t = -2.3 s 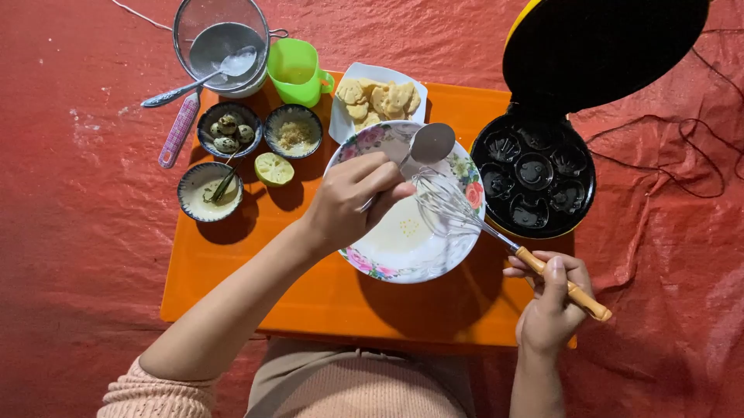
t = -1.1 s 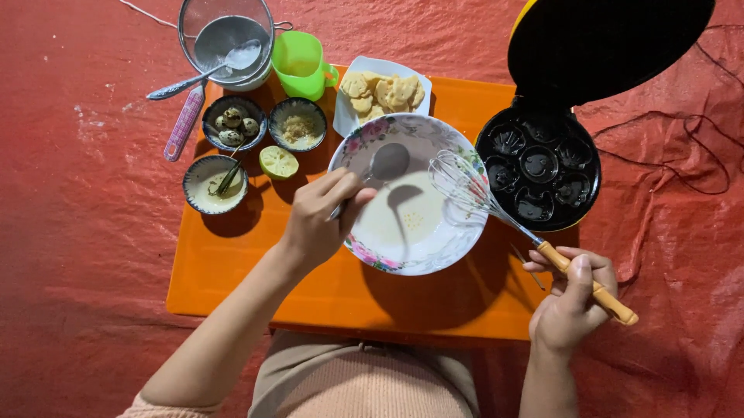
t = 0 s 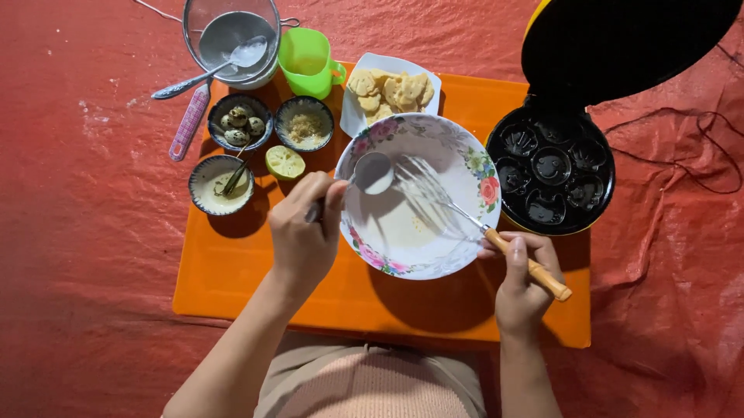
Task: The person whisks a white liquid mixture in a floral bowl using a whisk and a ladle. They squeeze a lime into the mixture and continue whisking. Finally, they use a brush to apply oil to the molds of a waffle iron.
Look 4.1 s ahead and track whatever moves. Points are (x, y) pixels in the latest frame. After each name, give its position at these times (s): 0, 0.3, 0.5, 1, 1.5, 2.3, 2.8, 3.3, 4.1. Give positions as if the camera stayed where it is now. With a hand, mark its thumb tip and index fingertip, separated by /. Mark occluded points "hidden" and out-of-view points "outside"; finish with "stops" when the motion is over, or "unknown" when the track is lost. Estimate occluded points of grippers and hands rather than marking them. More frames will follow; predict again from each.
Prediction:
wire whisk with wooden handle: (475, 222) (503, 228) (508, 233) (508, 239) (509, 240) (452, 227) (460, 224) (461, 225) (451, 233)
small metal ladle: (344, 188) (375, 185) (373, 188) (351, 214) (330, 199) (346, 189) stops
left hand: (342, 183)/(337, 212) (391, 186)/(374, 198) (398, 204)/(375, 211) (364, 215)/(349, 226) (309, 175)/(330, 211) (336, 189)/(346, 195) (330, 192)/(341, 198) (331, 195)/(343, 201) (333, 199)/(342, 203)
right hand: (523, 237)/(505, 238) (555, 248)/(537, 247) (559, 254)/(540, 252) (560, 261)/(542, 259) (563, 262)/(545, 260) (482, 255)/(491, 250) (508, 261)/(512, 255) (506, 269)/(505, 263) (488, 273)/(493, 266)

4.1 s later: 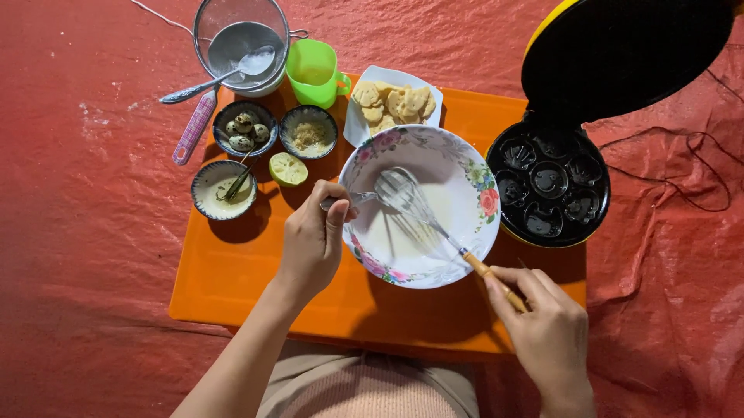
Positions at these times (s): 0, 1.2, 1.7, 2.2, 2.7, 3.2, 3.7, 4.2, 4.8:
wire whisk with wooden handle: (452, 243) (459, 242) (455, 245) (456, 236) (451, 238) (488, 240) (492, 222) (498, 223) (515, 227)
small metal ladle: (355, 199) (352, 197) (350, 197) (351, 193) (349, 192) (347, 190) (368, 199) (372, 192) (355, 188)
left hand: (340, 206)/(347, 210) (338, 201)/(346, 204) (336, 199)/(344, 205) (337, 196)/(345, 202) (337, 196)/(343, 200) (333, 189)/(338, 198) (386, 201)/(377, 204) (379, 205)/(375, 200) (347, 192)/(349, 192)
right hand: (488, 282)/(493, 275) (483, 274)/(500, 278) (479, 273)/(498, 291) (482, 264)/(509, 293) (477, 268)/(490, 279) (515, 277)/(533, 278) (550, 265)/(553, 252) (567, 264)/(563, 253) (597, 274)/(590, 264)

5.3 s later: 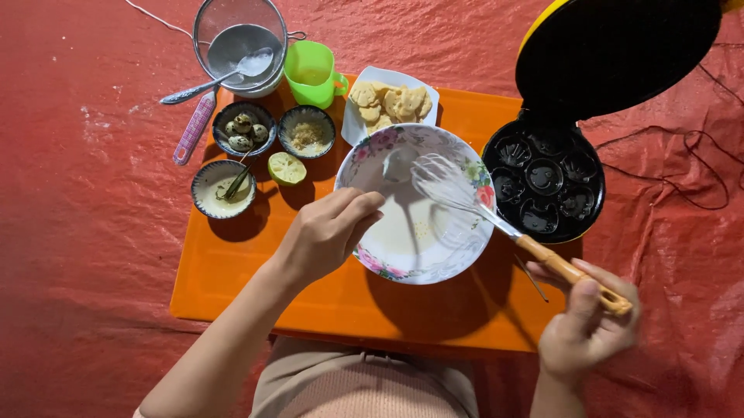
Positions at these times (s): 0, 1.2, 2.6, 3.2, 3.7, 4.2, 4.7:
wire whisk with wooden handle: (506, 228) (463, 233) (529, 240) (525, 243) (509, 239) stops
small metal ladle: (381, 195) (390, 200) (338, 207) (366, 171) (383, 179) (360, 182) (341, 191)
left hand: (377, 212)/(379, 205) (394, 221)/(392, 220) (326, 188)/(329, 196) (357, 165)/(361, 166) (381, 183)/(382, 171) (359, 191)/(360, 183) (336, 191)/(337, 190)
right hand: (590, 281)/(584, 271) (492, 264)/(494, 257) (586, 282)/(585, 282) (583, 282)/(584, 282) (565, 271)/(560, 271) (554, 267)/(551, 267) (559, 269)/(555, 269)

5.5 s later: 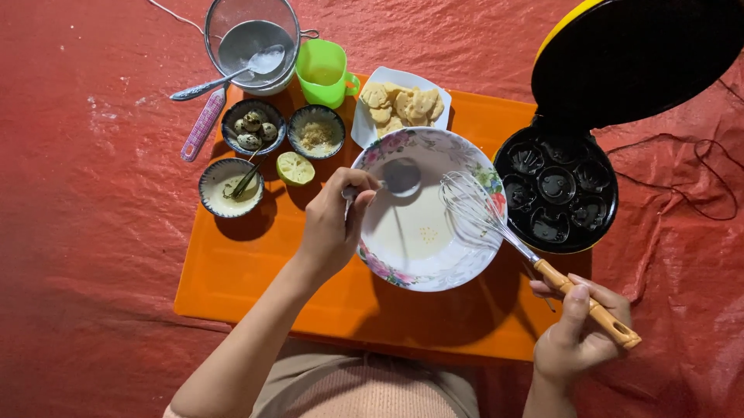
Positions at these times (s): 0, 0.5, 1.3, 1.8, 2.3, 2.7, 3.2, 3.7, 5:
wire whisk with wooden handle: (524, 251) (526, 250) (526, 252) (516, 247) (497, 246) (458, 246) (452, 252) (441, 263) (462, 255)
small metal ladle: (373, 187) (353, 217) (378, 190) (371, 185) (355, 203) (354, 207) (357, 205) stops
left hand: (368, 194)/(370, 190) (351, 210)/(352, 213) (368, 187)/(376, 186) (366, 195)/(369, 193) (355, 206)/(357, 202) (346, 202)/(350, 203) (351, 202)/(352, 201) (351, 201)/(350, 200) (354, 208)/(354, 208)
right hand: (583, 288)/(580, 288) (585, 287)/(582, 286) (585, 286)/(582, 285) (571, 278)/(566, 277) (552, 276)/(544, 272) (500, 271)/(497, 270) (481, 288)/(478, 284) (453, 306)/(453, 291) (548, 300)/(502, 277)

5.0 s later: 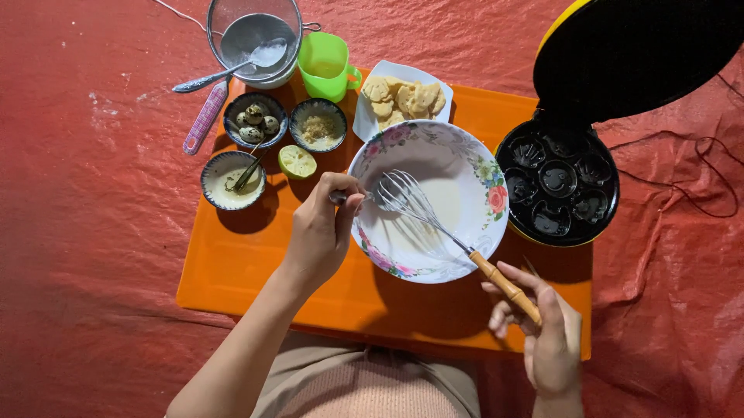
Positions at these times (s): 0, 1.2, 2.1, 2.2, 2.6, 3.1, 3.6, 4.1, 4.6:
wire whisk with wooden handle: (463, 245) (454, 249) (450, 251) (452, 252) (454, 250) (466, 220) (496, 224) (463, 239) (502, 225)
small metal ladle: (362, 197) (358, 194) (354, 195) (353, 196) (350, 201) (343, 195) stops
left hand: (355, 196)/(355, 197) (354, 195)/(351, 192) (352, 195)/(349, 194) (350, 195)/(349, 192) (346, 200)/(345, 200) (331, 192)/(337, 191) stops
right hand: (548, 289)/(503, 268) (487, 284)/(485, 272) (475, 286)/(485, 281) (474, 286)/(485, 279) (476, 280)/(500, 306) (498, 244)/(516, 240) (528, 264)/(547, 260) (489, 266)/(496, 271) (535, 256)/(548, 263)

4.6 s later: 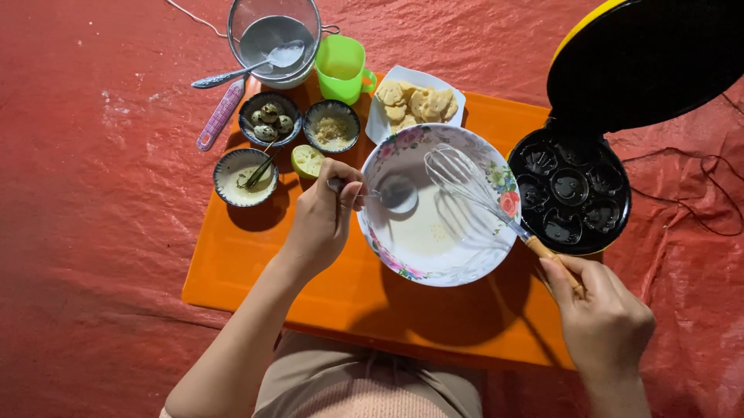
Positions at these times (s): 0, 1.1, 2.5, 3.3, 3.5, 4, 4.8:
wire whisk with wooden handle: (517, 230) (501, 220) (521, 265) (534, 261) (518, 264) (505, 214) (532, 218)
small metal ladle: (363, 193) (383, 183) (381, 187) (381, 189) (380, 187) (372, 183) (387, 243)
left hand: (354, 185)/(357, 187) (364, 182)/(373, 182) (365, 191)/(367, 189) (367, 193)/(369, 189) (367, 192)/(369, 190) (347, 193)/(355, 186) (354, 315)/(362, 246)
right hand: (551, 262)/(564, 269) (559, 263)/(563, 253) (615, 296)/(618, 294) (627, 297)/(629, 296) (604, 296)/(602, 291) (570, 245)/(569, 238) (615, 245)/(606, 229)

